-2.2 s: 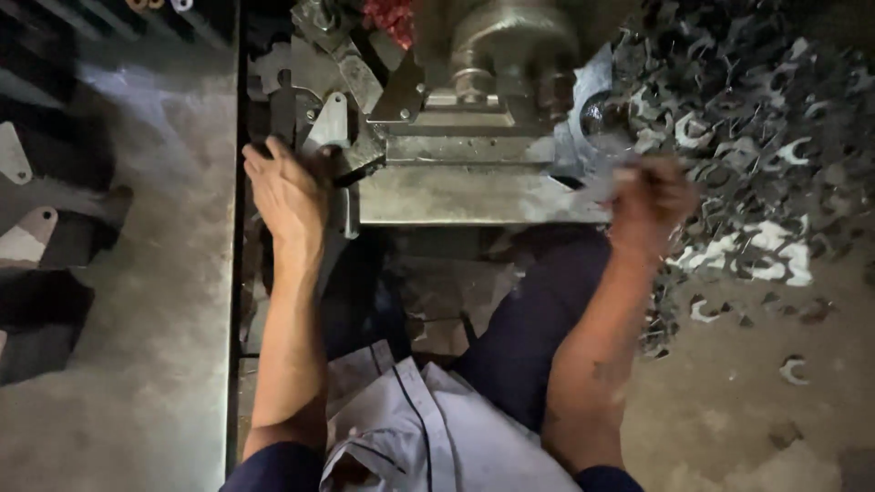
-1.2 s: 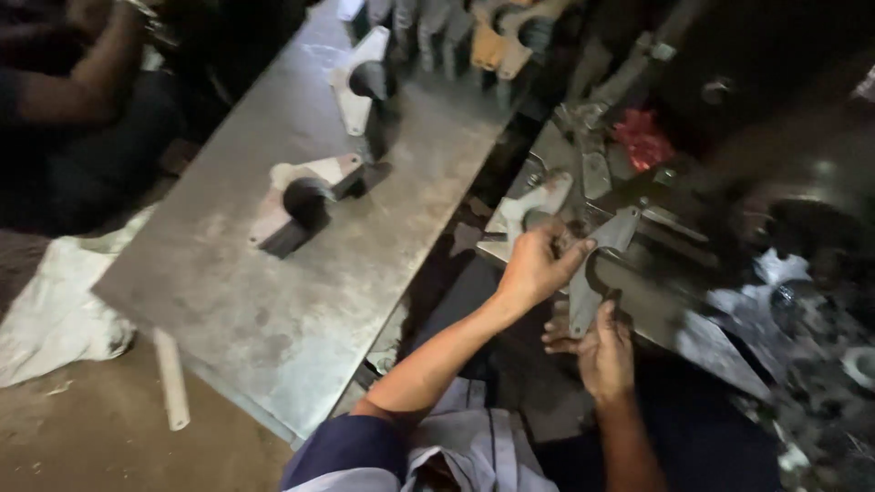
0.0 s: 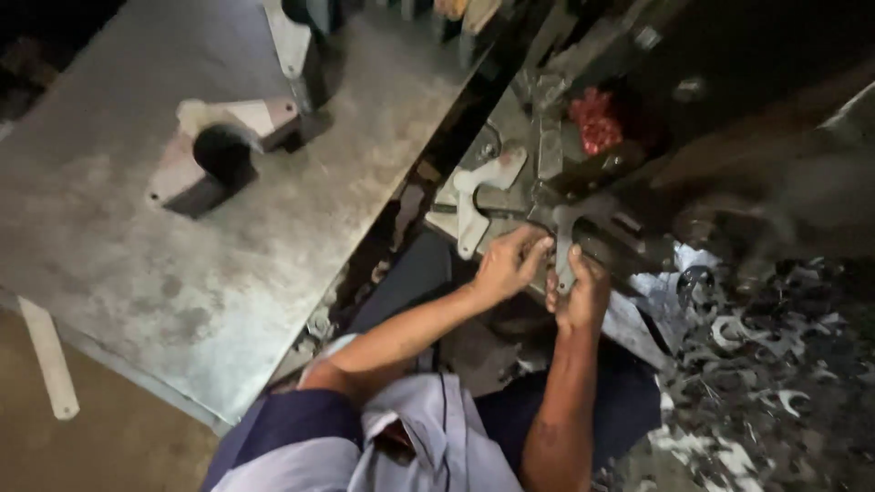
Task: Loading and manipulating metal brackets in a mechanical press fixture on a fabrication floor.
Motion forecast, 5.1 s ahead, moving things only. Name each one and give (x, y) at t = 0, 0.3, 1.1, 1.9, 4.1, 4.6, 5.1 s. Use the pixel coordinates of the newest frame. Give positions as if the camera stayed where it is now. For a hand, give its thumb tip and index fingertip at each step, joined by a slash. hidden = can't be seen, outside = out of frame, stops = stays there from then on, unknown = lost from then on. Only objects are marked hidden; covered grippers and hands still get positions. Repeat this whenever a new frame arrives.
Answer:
grey notched metal bracket: (569, 230) (561, 245) (580, 260) (543, 263) hidden hidden hidden
grey notched metal bracket with rusty tip: (474, 189) (474, 189) (474, 189) (474, 189) (470, 223) (477, 224) (521, 310)
left hand: (546, 249)/(542, 242) (544, 265)/(544, 252) (568, 262)/(572, 256) (528, 280)/(532, 268) (477, 217)/(452, 212) (469, 222)/(462, 213) (530, 263)/(517, 255)
right hand: (576, 251)/(556, 265) (569, 257)/(557, 265) (608, 323)/(594, 318) (571, 267)/(570, 257) unknown

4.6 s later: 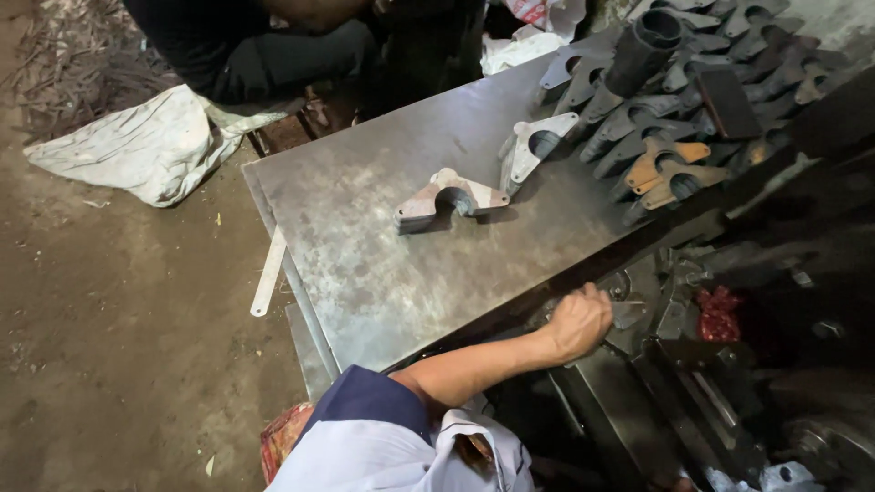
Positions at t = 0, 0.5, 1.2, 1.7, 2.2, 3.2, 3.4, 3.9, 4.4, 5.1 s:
grey notched metal bracket with rusty tip: (607, 320) (609, 415) (630, 392) (642, 386) (643, 383) (635, 398) (633, 396) (650, 406) hidden hidden
rust-stained notched metal bracket: hidden (591, 300) (591, 300) (591, 300) (591, 300) (591, 300) (591, 300) (601, 294) (611, 288) (608, 296)
left hand: (595, 313)/(592, 303) (639, 381)/(626, 367) (649, 396)/(646, 391) (630, 394)/(629, 390) (635, 395)/(642, 385) (651, 382)/(663, 385) (664, 363)/(681, 356) (599, 297)/(569, 286) (612, 292)/(595, 278) (608, 284)/(597, 275)

